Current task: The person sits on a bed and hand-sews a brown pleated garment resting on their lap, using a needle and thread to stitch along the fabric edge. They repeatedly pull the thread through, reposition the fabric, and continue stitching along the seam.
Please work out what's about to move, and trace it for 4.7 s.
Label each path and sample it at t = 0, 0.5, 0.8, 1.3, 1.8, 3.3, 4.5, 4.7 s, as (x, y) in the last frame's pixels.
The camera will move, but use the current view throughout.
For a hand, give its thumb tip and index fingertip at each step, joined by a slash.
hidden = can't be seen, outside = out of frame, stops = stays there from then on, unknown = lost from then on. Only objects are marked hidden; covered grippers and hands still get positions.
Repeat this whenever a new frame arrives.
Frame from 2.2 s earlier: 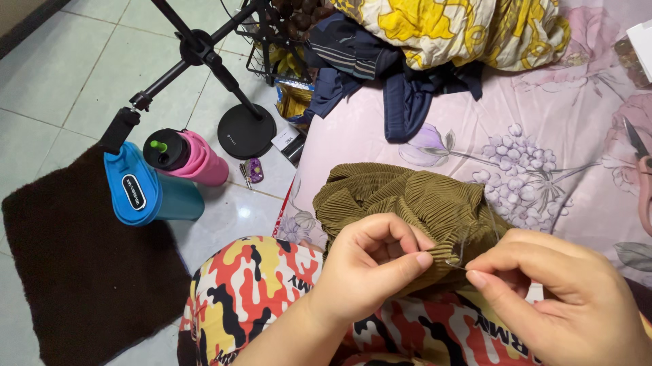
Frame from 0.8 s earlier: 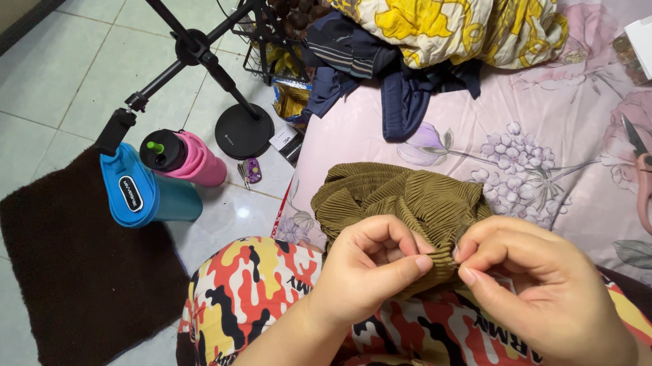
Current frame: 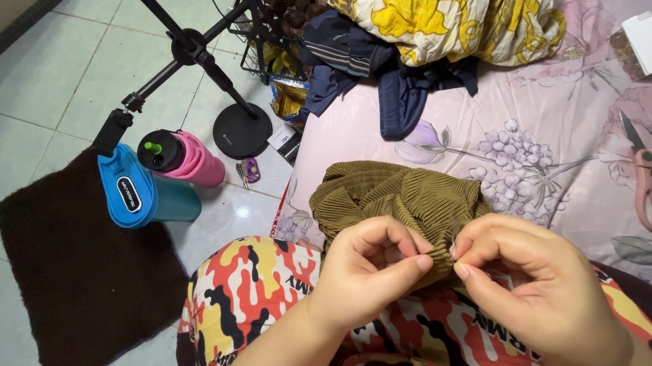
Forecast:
left hand: (422, 264)/(412, 260) (430, 270)/(413, 271) (436, 268)/(417, 268) (436, 269)/(432, 266) (436, 304)/(433, 294) (431, 278)/(430, 274) (403, 235)/(399, 226) (412, 225)/(408, 213)
right hand: (463, 275)/(466, 276) (460, 269)/(466, 270) (457, 264)/(463, 264) (454, 247)/(454, 247) (455, 257)/(457, 257) (461, 286)/(464, 282) (472, 259)/(472, 253) (460, 265)/(465, 256)

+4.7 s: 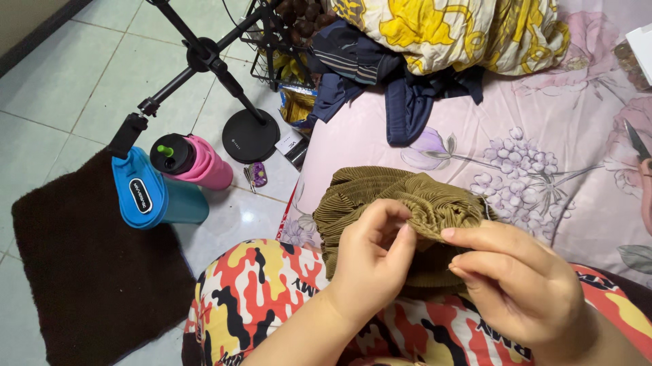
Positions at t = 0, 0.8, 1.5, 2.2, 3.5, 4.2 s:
sewing needle with thread: (459, 252) (449, 240) (438, 238) hidden (447, 241) (447, 243)
left hand: (416, 227)/(412, 215) (408, 229)/(392, 210) (427, 244)/(409, 222) (410, 227)/(391, 203) (435, 248)/(406, 205) (431, 244)/(401, 202)
right hand: (461, 266)/(467, 257) (480, 245)/(470, 232) (448, 244)/(455, 232) (434, 258)/(450, 238) (458, 247)/(464, 234) (466, 247)/(457, 235)

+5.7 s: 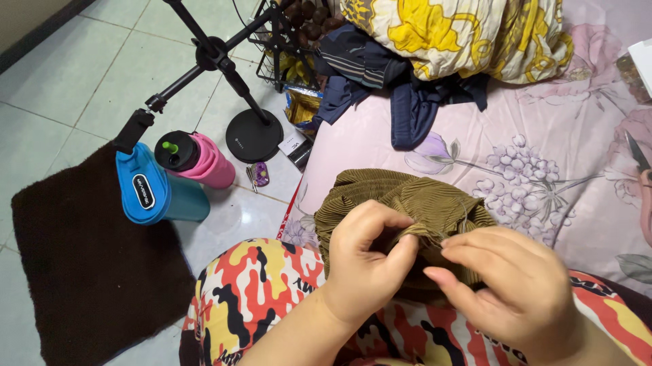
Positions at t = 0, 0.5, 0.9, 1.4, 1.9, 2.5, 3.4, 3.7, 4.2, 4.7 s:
brown pleated garment: (418, 206) (417, 204) (414, 206) (415, 204) (414, 204) (413, 206) (411, 218) (414, 218) (419, 202) (425, 217)
sewing needle with thread: hidden hidden hidden (432, 248) (436, 246) (435, 255) hidden hidden (447, 258) (536, 237)
left hand: (409, 235)/(405, 224) (408, 233)/(404, 222) (410, 233)/(407, 226) (420, 237)/(417, 243) (423, 239)/(416, 243) (427, 248)/(421, 244) (421, 277)/(420, 269) (420, 260)/(420, 249) (419, 239)/(419, 244) (404, 226)/(410, 226)
right hand: (437, 262)/(455, 245) (442, 243)/(452, 235) (453, 234)/(463, 228) (443, 254)/(454, 229) (450, 253)/(454, 248) (449, 250)/(442, 223) (461, 268)/(474, 259) (467, 258)/(482, 250) (444, 277)/(461, 248) (571, 238)/(556, 254)

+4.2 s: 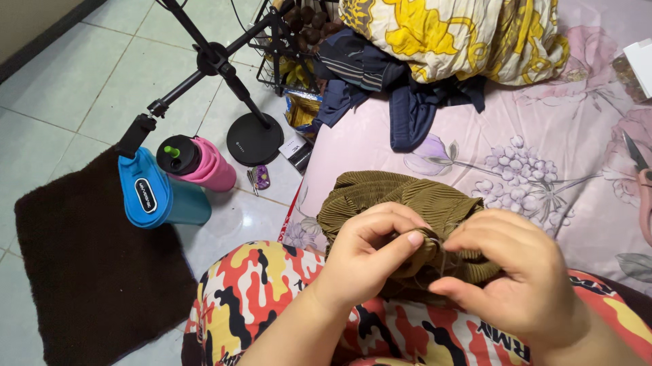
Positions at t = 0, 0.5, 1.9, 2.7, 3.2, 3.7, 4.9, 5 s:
brown pleated garment: (416, 203) (422, 219) (428, 226) (428, 228) (422, 216) (420, 213) (415, 210) (415, 211)
sewing needle with thread: (443, 258) (529, 236) (492, 243) (456, 259) (490, 258) (447, 269) (464, 253) (461, 255)
left hand: (416, 240)/(416, 245) (401, 227)/(407, 227) (418, 256)/(406, 268) (417, 251)/(408, 262) (415, 258)/(396, 266) (425, 265)/(400, 269) (411, 248)/(410, 258) (413, 248)/(410, 257)
right hand: (440, 276)/(456, 248) (562, 237)/(548, 253) (507, 240)/(515, 254) (489, 219)/(493, 226) (503, 259)/(506, 244) (469, 286)/(466, 268) (485, 253)/(485, 256) (486, 265)/(483, 260)

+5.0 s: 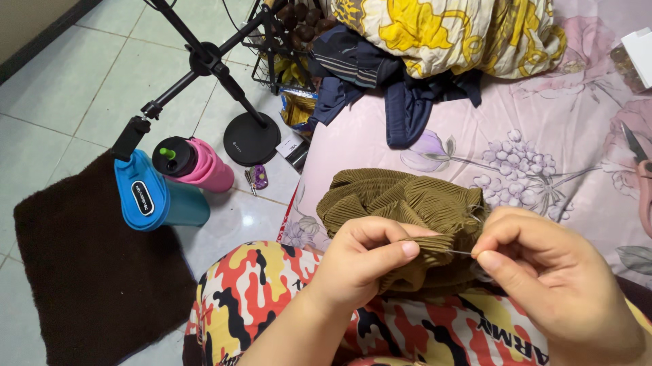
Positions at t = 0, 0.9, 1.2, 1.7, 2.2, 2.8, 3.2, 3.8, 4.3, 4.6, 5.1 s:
sewing needle with thread: (461, 253) (463, 260) (459, 262) (478, 229) (437, 276) (450, 248) (453, 245) (452, 244) hidden hidden hidden
left hand: (412, 247)/(409, 257) (412, 250)/(407, 259) (417, 255)/(409, 266) (405, 242)/(397, 257) (410, 239)/(402, 254) (422, 255)/(410, 270) (421, 253)/(408, 270) (421, 254)/(411, 270) (426, 254)/(413, 274) (430, 261)/(418, 259) (438, 264)/(426, 259)
right hand: (487, 263)/(484, 258) (486, 263)/(486, 262) (474, 267)/(477, 270) (502, 218)/(499, 215) (454, 289)/(452, 274) (461, 259)/(461, 256) (465, 252)/(466, 252) (463, 253)/(465, 250) (461, 251)/(463, 251) (456, 249)/(459, 246) (453, 243)/(451, 239)

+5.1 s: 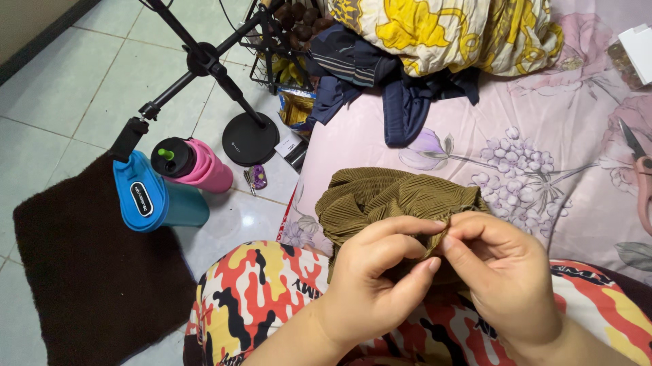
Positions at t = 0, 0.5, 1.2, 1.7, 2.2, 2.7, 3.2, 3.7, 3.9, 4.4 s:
brown pleated garment: (405, 205) (405, 209) (405, 222) (406, 226) (408, 226) (404, 227) (403, 215) stops
left hand: (434, 265)/(423, 261) (452, 278)/(446, 261) (459, 307)/(466, 288) (445, 306)/(475, 303) (440, 314)/(470, 304) (438, 299)/(457, 293) (420, 266)/(423, 254) (417, 264)/(421, 257) (421, 271)/(427, 262) (422, 271)/(426, 262)
right hand: (450, 244)/(448, 239) (462, 244)/(448, 242) (486, 264)/(476, 270) (495, 278)/(486, 283) (497, 282)/(488, 288) (489, 287)/(481, 286) (456, 286)/(444, 249) (455, 282)/(441, 252) (456, 277)/(452, 257) (457, 273)/(448, 230)

